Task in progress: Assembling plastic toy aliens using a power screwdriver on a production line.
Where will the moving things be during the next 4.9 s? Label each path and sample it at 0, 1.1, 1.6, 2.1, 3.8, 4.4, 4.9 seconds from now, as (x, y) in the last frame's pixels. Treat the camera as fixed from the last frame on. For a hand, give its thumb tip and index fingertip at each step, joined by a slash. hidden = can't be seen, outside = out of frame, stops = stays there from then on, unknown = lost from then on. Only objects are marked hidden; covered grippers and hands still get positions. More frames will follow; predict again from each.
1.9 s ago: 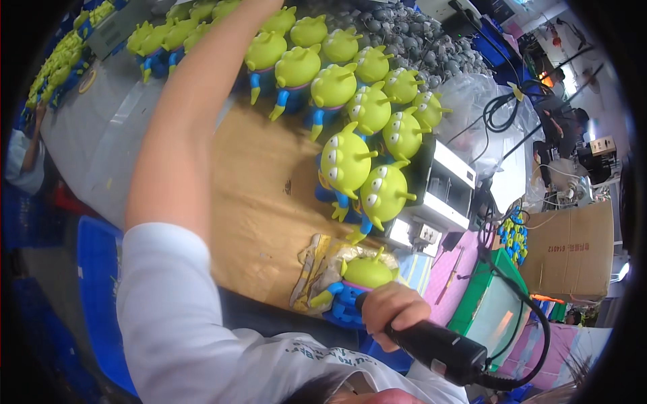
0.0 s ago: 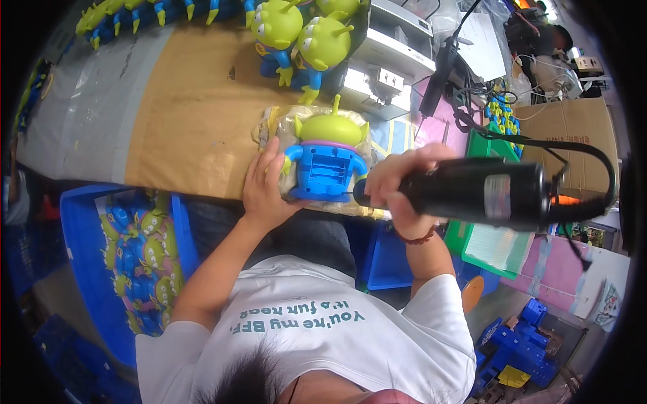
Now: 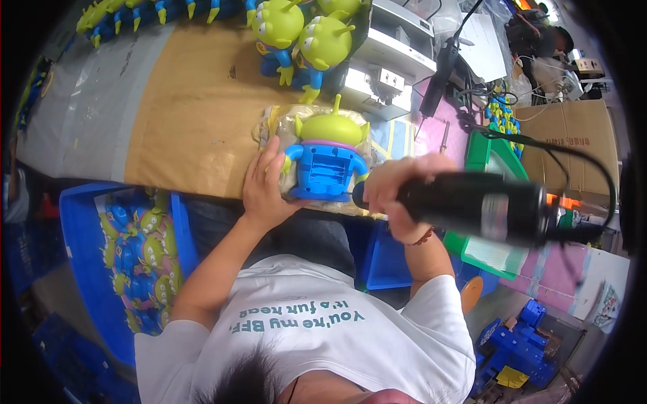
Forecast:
black power screwdriver: (463, 204) (438, 27) (451, 164) (412, 220) (457, 152) (459, 160) (451, 142)
green and blue toy alien: (327, 157) (323, 155) (317, 156) (314, 155) (222, 43) stops
green and blue toy alien: hidden hidden hidden hidden (155, 204) (164, 200) (75, 242)
left hand: (317, 193)/(283, 155) (301, 195)/(277, 157) (306, 194)/(279, 156) (307, 196)/(279, 156) (139, 223)/(133, 217) (179, 216)/(181, 202) (62, 259)/(56, 251)
right hand: (378, 213)/(415, 162) (414, 28)/(422, 12) (362, 192)/(401, 87) (316, 228)/(337, 176) (459, 143)/(458, 126) (461, 150)/(457, 131) (453, 128)/(449, 114)

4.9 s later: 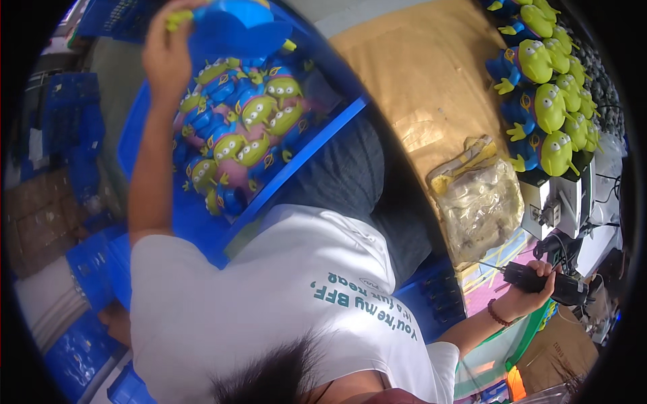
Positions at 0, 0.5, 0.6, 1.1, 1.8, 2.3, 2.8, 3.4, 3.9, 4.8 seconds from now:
black power screwdriver: (543, 284) (562, 319) (568, 322) (600, 231) (565, 291) (557, 279) (553, 287) (602, 232) (583, 268) (573, 232)
green and blue toy alien: (233, 22) (496, 183) (491, 195) (484, 209) (492, 211) (490, 209) (491, 208) (487, 211) stops
left hand: (191, 21)/(193, 7) (488, 254)/(489, 252) (481, 258)/(481, 255) (474, 239)/(494, 241) (475, 246)/(499, 246) (479, 256)/(491, 244) (477, 253)/(491, 242) (476, 195)/(484, 170) (472, 198)/(485, 176) (461, 199)/(485, 179)
right hand: (553, 278)/(557, 268) (566, 314)/(579, 303) (575, 313)/(590, 304) (598, 222)/(608, 213) (550, 272)/(575, 254) (546, 282)/(581, 270) (538, 279)/(563, 276) (598, 215)/(611, 213) (589, 271)/(617, 239) (545, 232)/(592, 211)

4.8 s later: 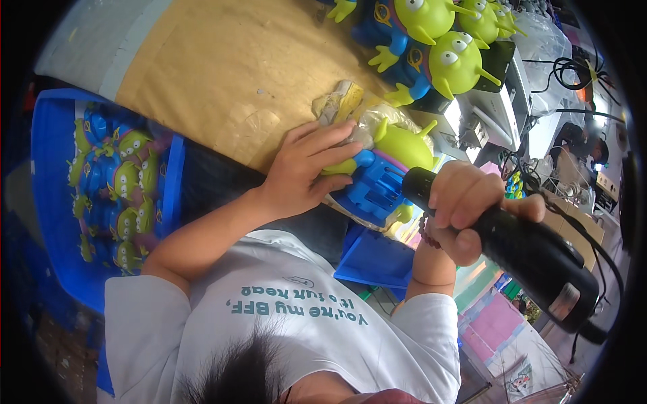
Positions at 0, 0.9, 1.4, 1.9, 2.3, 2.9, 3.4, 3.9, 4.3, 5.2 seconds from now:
black power screwdriver: (505, 245) (567, 170) (537, 272) (488, 326) (485, 322) (551, 138) (518, 305) (485, 326) (496, 310) (504, 255)
green and blue toy alien: (386, 174) (393, 176) (391, 177) (390, 178) (391, 177) (389, 176) (392, 180) (392, 180) (390, 179) outside
left hand: (340, 179)/(359, 145) (339, 199)/(359, 153) (334, 196)/(357, 153) (335, 196)/(360, 155) (335, 196)/(359, 154) (335, 197)/(359, 155) (340, 198)/(362, 155) (343, 202)/(364, 156) (372, 180)/(357, 153) outside
right hand: (453, 244)/(544, 201) (557, 147)/(562, 137) (518, 270)/(559, 211) (445, 303)/(492, 293) (429, 304)/(485, 293) (545, 126)/(558, 113) (490, 302)/(553, 242) (411, 299)/(483, 281) (422, 293)/(498, 274) (506, 256)/(517, 235)

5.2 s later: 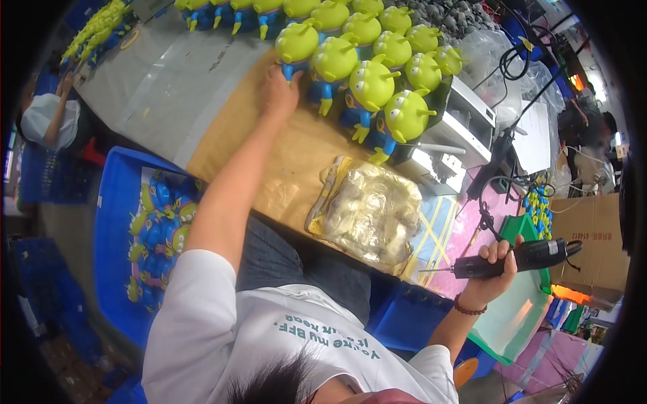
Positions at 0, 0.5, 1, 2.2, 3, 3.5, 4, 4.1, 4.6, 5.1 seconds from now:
black power screwdriver: (511, 260) (517, 269) (541, 295) (518, 251) (533, 174) (502, 152) (500, 217) (492, 221) (485, 245) (488, 246)
green and blue toy alien: hidden hidden hidden (212, 237) (281, 204) (378, 218) (384, 210) stops
small gray stick tool: (441, 148) (456, 149) (474, 208) hidden (449, 212) stops
left hand: (300, 76)/(282, 71) (437, 155)/(443, 149) (459, 203)/(470, 197) (220, 235)/(224, 222) (276, 245)/(293, 206) (350, 259)/(364, 256) (379, 244)/(402, 236) (378, 243)/(402, 233) (379, 247)/(395, 238) (377, 252)/(398, 236)
right hand: (511, 258)/(519, 236) (519, 268)/(526, 246) (547, 294)/(555, 272) (522, 248)/(525, 221) (515, 157)/(537, 142) (491, 147)/(498, 121) (466, 219)/(499, 162) (445, 223)/(484, 177) (431, 236)/(448, 210) (420, 235)/(453, 206)

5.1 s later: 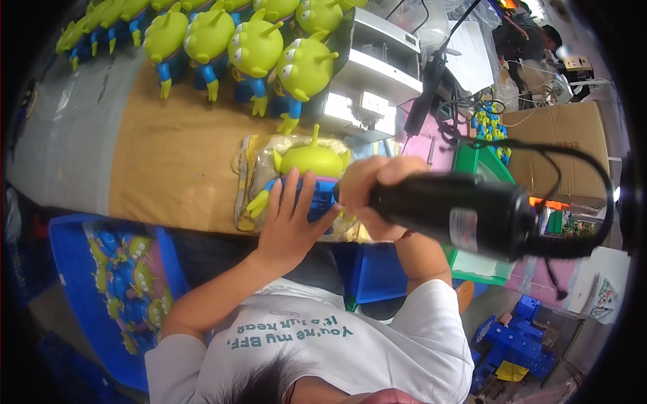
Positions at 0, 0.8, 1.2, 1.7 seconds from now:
black power screwdriver: (445, 210) (453, 84) (414, 155) (394, 206)
left hand: (319, 228)/(335, 206) (271, 207)/(264, 180) stops
right hand: (351, 214)/(382, 171) (414, 77)/(422, 33) (334, 176)/(375, 67) (295, 216)/(307, 151)

